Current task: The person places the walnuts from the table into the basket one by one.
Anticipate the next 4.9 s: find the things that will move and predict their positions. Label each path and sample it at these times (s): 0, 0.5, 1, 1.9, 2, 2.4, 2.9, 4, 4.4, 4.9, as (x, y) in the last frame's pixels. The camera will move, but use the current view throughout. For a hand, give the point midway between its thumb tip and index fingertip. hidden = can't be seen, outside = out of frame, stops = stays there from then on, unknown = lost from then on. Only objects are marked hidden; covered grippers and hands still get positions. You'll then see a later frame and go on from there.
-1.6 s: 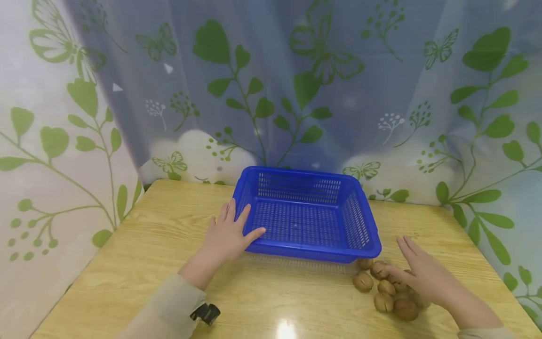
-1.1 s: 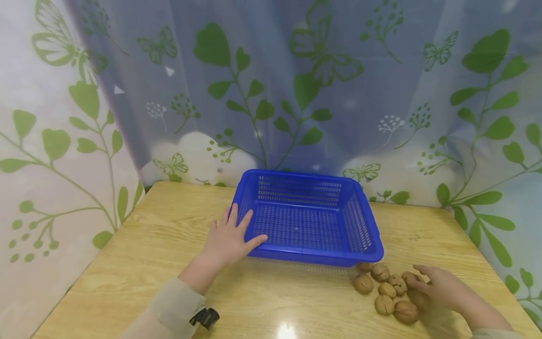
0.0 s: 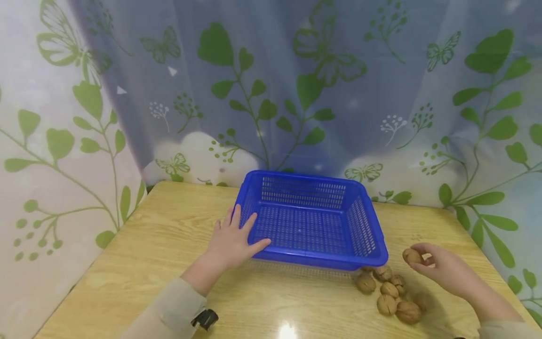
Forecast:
small brown walnut: (412, 256) (398, 240) (370, 219) (309, 191) (302, 192) (282, 198) (261, 211) stops
right hand: (403, 252) (389, 236) (362, 216) (306, 191) (300, 192) (283, 198) (294, 184) (372, 210) (392, 233) (414, 272)

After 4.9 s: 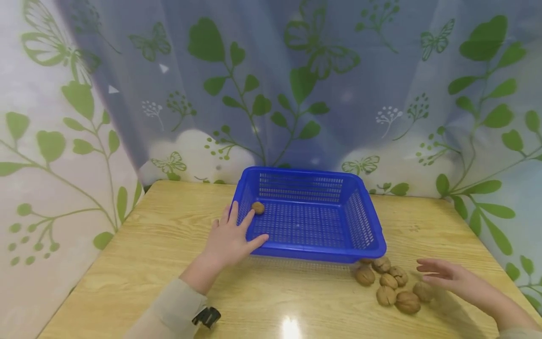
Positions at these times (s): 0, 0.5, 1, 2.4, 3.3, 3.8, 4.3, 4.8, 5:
pale round walnut: (423, 292) (423, 292) (423, 291) (420, 262) (383, 225) (355, 204) (334, 191) (308, 183) (297, 186)
right hand: (413, 263) (416, 280) (415, 281) (413, 253) (378, 220) (351, 201) (330, 189) (306, 183) (296, 185)

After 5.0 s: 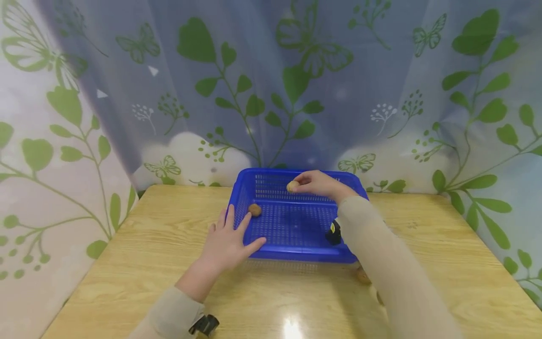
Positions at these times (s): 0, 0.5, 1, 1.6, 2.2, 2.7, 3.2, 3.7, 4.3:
pale round walnut: (293, 186) (276, 193) (263, 202) stops
right hand: (292, 186) (278, 190) (294, 177) (351, 197) (381, 243) (390, 262) (391, 263) stops

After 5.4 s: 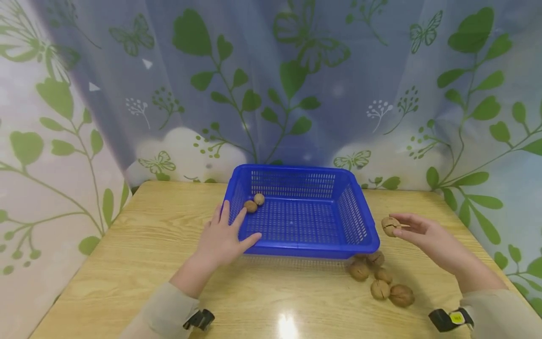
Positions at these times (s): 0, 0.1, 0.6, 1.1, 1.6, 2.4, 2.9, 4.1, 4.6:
cracked walnut: (391, 226) (384, 219) (352, 197) (332, 183) (316, 173) (285, 180) (277, 190) (268, 200) (268, 200)
right hand: (386, 218) (380, 212) (349, 192) (328, 179) (313, 170) (283, 178) (281, 186) (373, 209) (371, 249)

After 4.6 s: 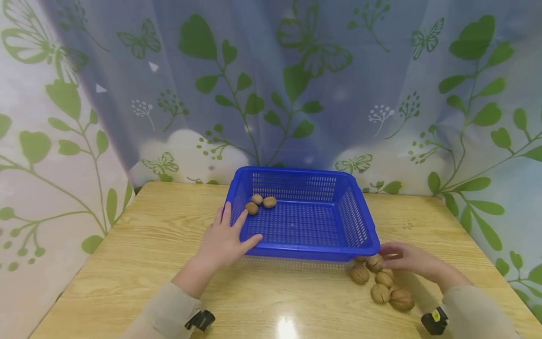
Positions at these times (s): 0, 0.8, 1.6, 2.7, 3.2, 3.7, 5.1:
tan ridged walnut: (375, 263) (385, 252) (398, 239) (349, 201) (325, 179) (305, 177) (300, 205)
right hand: (372, 252) (378, 244) (391, 231) (345, 198) (324, 178) (304, 176) (326, 177)

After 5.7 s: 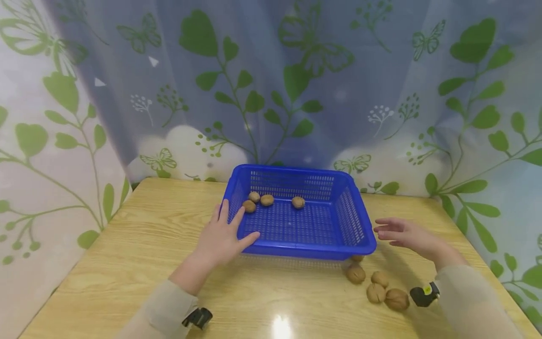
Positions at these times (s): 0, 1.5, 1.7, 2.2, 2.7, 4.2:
oval tan walnut: (357, 258) (391, 250) (397, 246) (408, 227) (387, 214) (305, 174)
right hand: (372, 224) (384, 242) (389, 238) (400, 220) (381, 209) (303, 173)

